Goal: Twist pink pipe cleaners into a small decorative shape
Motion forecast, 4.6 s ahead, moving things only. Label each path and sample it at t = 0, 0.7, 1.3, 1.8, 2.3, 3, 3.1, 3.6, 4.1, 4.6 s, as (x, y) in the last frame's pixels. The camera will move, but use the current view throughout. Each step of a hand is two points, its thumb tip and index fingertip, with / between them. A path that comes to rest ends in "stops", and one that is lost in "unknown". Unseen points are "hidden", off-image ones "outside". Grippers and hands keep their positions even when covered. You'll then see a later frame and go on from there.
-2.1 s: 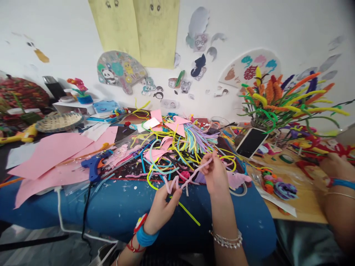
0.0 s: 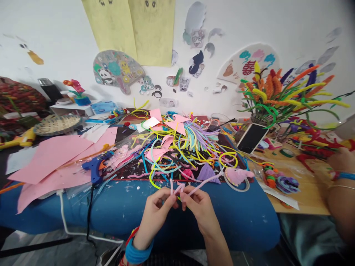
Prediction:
pink pipe cleaner: (185, 192) (185, 192) (186, 193) (188, 195) (190, 197) (190, 197) (190, 197) (190, 198) (191, 204) (192, 196)
left hand: (176, 195)/(178, 200) (174, 194)/(175, 197) (176, 196)/(176, 198) (176, 199)/(180, 199) (179, 198)/(179, 205) (179, 198)/(173, 191) (178, 199)/(172, 194) (179, 200)/(176, 192) (187, 206)/(183, 207) (187, 204)/(185, 201)
right hand: (180, 194)/(178, 195) (180, 191)/(178, 193) (183, 189)/(179, 190) (184, 188)/(179, 192) (182, 190)/(181, 201) (186, 188)/(186, 204) (186, 189)/(186, 205) (185, 193)/(184, 204) (191, 206)/(188, 185) (190, 197)/(188, 186)

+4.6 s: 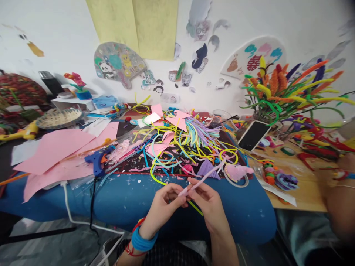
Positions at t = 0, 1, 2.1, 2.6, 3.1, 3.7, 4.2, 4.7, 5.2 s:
pink pipe cleaner: (191, 189) (190, 190) (189, 191) (191, 192) (190, 193) (192, 195) (193, 199) (196, 201) (193, 189)
left hand: (187, 197)/(185, 195) (182, 189)/(181, 197) (183, 191)/(182, 201) (180, 189)/(179, 201) (180, 189)/(180, 200) (187, 196)/(189, 200) (186, 196)/(184, 201) (187, 200)/(186, 207) (189, 202)/(189, 208)
right hand: (190, 191)/(188, 180) (190, 187)/(190, 186) (188, 192)/(191, 188) (191, 193)/(194, 191) (189, 196)/(192, 192) (189, 195)/(192, 197) (189, 203)/(187, 202) (191, 199)/(185, 196) (189, 191)/(190, 190)

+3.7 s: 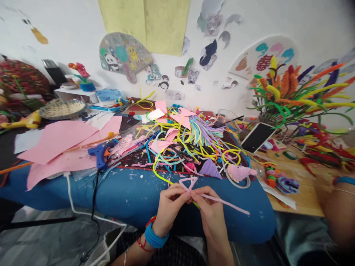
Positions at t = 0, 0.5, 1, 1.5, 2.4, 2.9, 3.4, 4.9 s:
pink pipe cleaner: (195, 193) (196, 197) (199, 199) (197, 187) (199, 187) (198, 201) (198, 200) (196, 199)
left hand: (191, 194)/(192, 198) (189, 194)/(187, 198) (190, 198)/(189, 204) (192, 200)/(192, 205) (198, 202)/(195, 202) (193, 191)/(192, 198) (193, 192)/(192, 196) (193, 198)/(192, 209)
right hand: (193, 193)/(196, 195) (192, 200)/(190, 199) (195, 197)/(189, 193) (193, 188)/(193, 188) (195, 189)/(196, 191) (200, 200)/(199, 199) (195, 206)/(193, 205) (202, 206)/(195, 206)

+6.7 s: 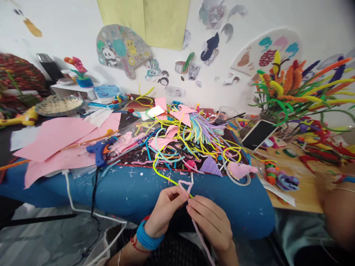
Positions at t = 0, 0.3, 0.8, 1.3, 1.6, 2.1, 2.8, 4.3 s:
pink pipe cleaner: (189, 198) (194, 204) (196, 191) (197, 188) (198, 188) (198, 192) (191, 199) (200, 199)
left hand: (190, 194)/(188, 200) (192, 199)/(189, 205) (192, 200)/(194, 209) (196, 204)/(195, 206) (196, 203)/(194, 206) (194, 201)/(193, 206) (191, 191)/(190, 187) (196, 194)/(192, 181)
right hand: (196, 217)/(187, 209) (198, 208)/(194, 207) (196, 189)/(195, 192) (197, 188)/(196, 189) (197, 188)/(197, 192) (197, 193)/(197, 194) (196, 216)/(188, 207) (198, 201)/(196, 200)

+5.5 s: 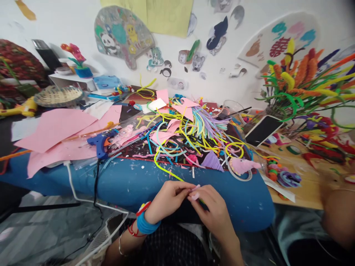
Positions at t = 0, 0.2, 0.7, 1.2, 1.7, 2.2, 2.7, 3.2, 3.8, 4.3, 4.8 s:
pink pipe cleaner: (195, 194) (195, 194) (198, 188) (198, 188) (199, 187) (200, 187) (199, 186) (198, 185) (197, 193) (194, 189) (193, 187)
left hand: (191, 191)/(199, 190) (191, 195)/(200, 202) (199, 197)/(195, 185) (199, 192)/(196, 188) (195, 187)/(194, 186) (195, 187)/(194, 185) (193, 185)/(189, 183) (191, 184)/(190, 179) (193, 193)/(195, 195) (185, 180)/(191, 185) (190, 195)/(193, 171)
right hand: (192, 199)/(190, 199) (194, 193)/(195, 194) (202, 188)/(203, 189) (199, 189)/(199, 192) (199, 188)/(199, 191) (196, 189)/(195, 190) (196, 190)/(194, 188) (199, 187)/(198, 185) (200, 190)/(195, 190) (205, 202)/(200, 202) (200, 189)/(198, 171)

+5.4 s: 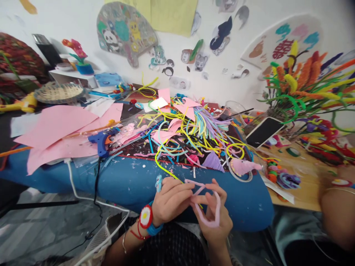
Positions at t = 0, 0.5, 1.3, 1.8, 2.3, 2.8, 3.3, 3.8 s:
pink pipe cleaner: (201, 214) (203, 224) (205, 208) (190, 193) (193, 196) (196, 192) (200, 184) (199, 182)
left hand: (189, 199)/(194, 196) (198, 197)/(194, 205) (194, 189)/(192, 194) (187, 178)/(187, 184) (189, 182)/(187, 187) (193, 190)/(192, 193) (195, 192)/(197, 194) (195, 187)/(189, 181)

